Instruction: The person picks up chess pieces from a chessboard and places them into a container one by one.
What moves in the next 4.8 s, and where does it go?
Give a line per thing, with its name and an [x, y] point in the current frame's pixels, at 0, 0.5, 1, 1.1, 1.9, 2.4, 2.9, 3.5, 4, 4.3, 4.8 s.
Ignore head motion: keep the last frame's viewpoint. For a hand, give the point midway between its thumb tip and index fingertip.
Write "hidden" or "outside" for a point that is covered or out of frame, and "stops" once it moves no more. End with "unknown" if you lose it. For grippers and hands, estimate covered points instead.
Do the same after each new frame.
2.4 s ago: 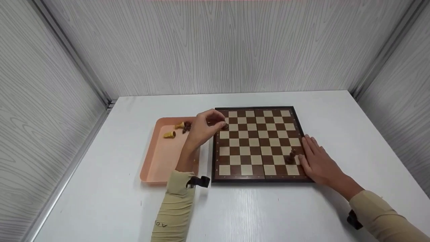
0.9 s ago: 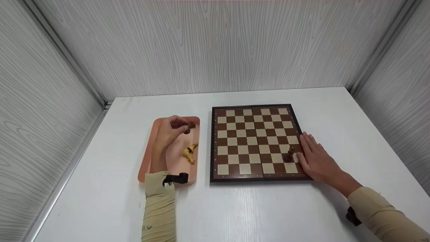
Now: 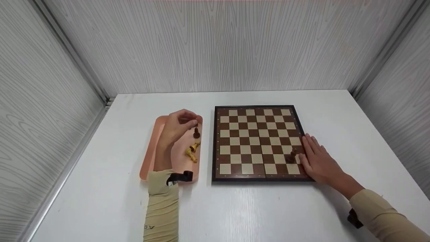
left hand: [194, 116] [203, 113] [223, 119] [225, 120] [245, 128] [256, 135] [267, 141] [284, 145] [292, 148] stops

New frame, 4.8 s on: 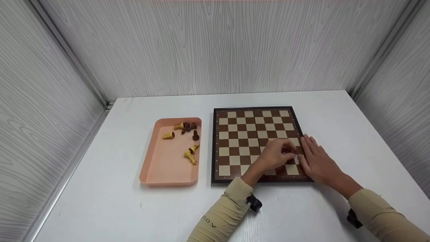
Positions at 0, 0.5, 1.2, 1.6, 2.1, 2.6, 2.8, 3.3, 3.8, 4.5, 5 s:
tall dark brown chess piece: [292, 153] [295, 150] [288, 147] [278, 143] [262, 139] [245, 136] [238, 137] [216, 132] [200, 137] [177, 143] [174, 145]
left hand: [292, 148] [295, 145] [288, 143] [279, 139] [262, 134] [245, 131] [238, 131] [215, 127] [197, 129] [174, 134] [172, 136]

